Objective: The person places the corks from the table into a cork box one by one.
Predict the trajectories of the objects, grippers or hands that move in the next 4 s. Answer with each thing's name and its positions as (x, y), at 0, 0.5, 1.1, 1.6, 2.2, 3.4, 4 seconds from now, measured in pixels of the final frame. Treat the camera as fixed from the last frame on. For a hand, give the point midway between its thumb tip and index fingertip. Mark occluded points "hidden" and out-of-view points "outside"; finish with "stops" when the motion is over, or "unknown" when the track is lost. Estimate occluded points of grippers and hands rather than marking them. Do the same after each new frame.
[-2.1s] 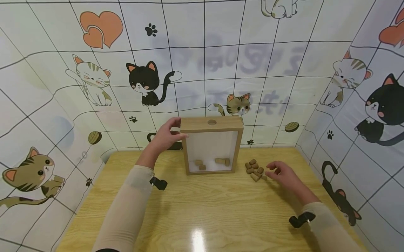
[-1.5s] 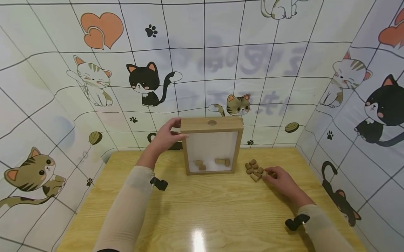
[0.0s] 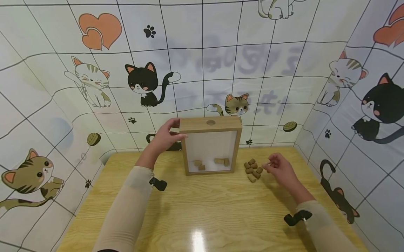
light tan cork: (266, 165) (264, 152) (263, 143) (259, 128) (240, 115) (211, 120) (211, 133)
right hand: (269, 163) (264, 152) (263, 143) (259, 129) (242, 116) (215, 119) (214, 120)

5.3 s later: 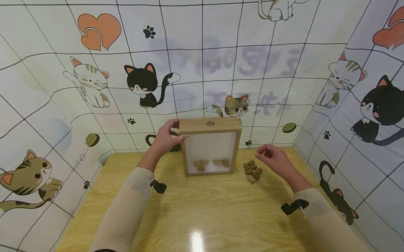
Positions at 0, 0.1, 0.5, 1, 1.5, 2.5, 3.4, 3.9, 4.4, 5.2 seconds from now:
pale beige cork: (251, 179) (251, 179) (251, 179) (251, 179) (250, 178) (249, 176) (253, 154) (255, 135) (245, 125) (219, 121)
right hand: (259, 155) (260, 159) (257, 172) (253, 178) (252, 182) (252, 178) (256, 155) (257, 136) (245, 125) (223, 118)

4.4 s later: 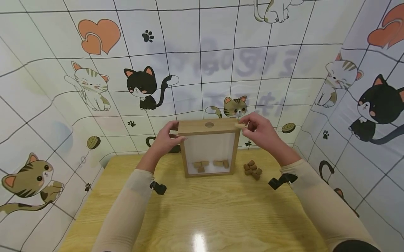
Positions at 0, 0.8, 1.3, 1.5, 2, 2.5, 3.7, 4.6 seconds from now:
pale beige cork: (241, 125) (215, 121) (210, 123) (208, 124) (210, 167) stops
right hand: (244, 126) (221, 119) (213, 121) (211, 122) (212, 123) (234, 125) (261, 171) (257, 178)

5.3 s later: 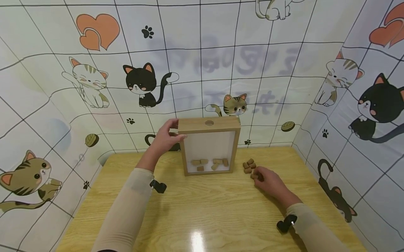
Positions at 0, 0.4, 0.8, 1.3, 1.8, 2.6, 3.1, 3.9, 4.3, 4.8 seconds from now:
brown cork: (254, 176) (254, 172) (254, 169) (254, 158) (251, 141) (243, 121) (230, 115) (213, 117) (210, 120) (208, 122)
right hand: (257, 178) (257, 175) (256, 171) (257, 159) (256, 141) (248, 121) (236, 115) (215, 115) (213, 118) (212, 120)

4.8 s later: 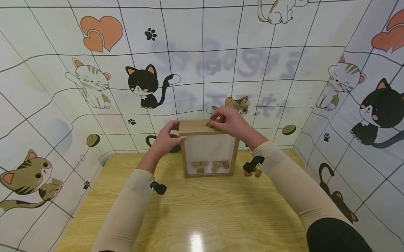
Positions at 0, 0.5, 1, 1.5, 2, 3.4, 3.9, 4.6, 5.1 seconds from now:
brown cork: (209, 124) (208, 153) (209, 168) stops
brown cork: (258, 173) (258, 173) (258, 173) (258, 173) (258, 173) (262, 172) (261, 171) (261, 160) (257, 144)
right hand: (214, 122) (218, 118) (252, 131) (259, 158) (260, 169) (262, 173) (263, 171) (263, 161) (259, 145)

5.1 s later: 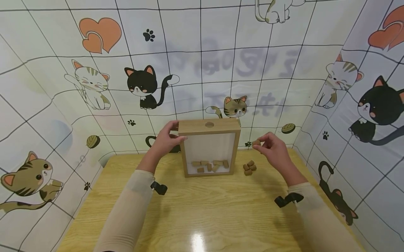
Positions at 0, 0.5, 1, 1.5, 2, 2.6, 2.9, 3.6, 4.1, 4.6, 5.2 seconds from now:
brown cork: (256, 143) (251, 129) (240, 121) (224, 115) (210, 119) (208, 122) (208, 125) (218, 165) stops
right hand: (258, 144) (254, 129) (244, 121) (227, 115) (214, 118) (212, 119) (212, 122) (228, 116) (251, 129) (251, 154) (251, 170)

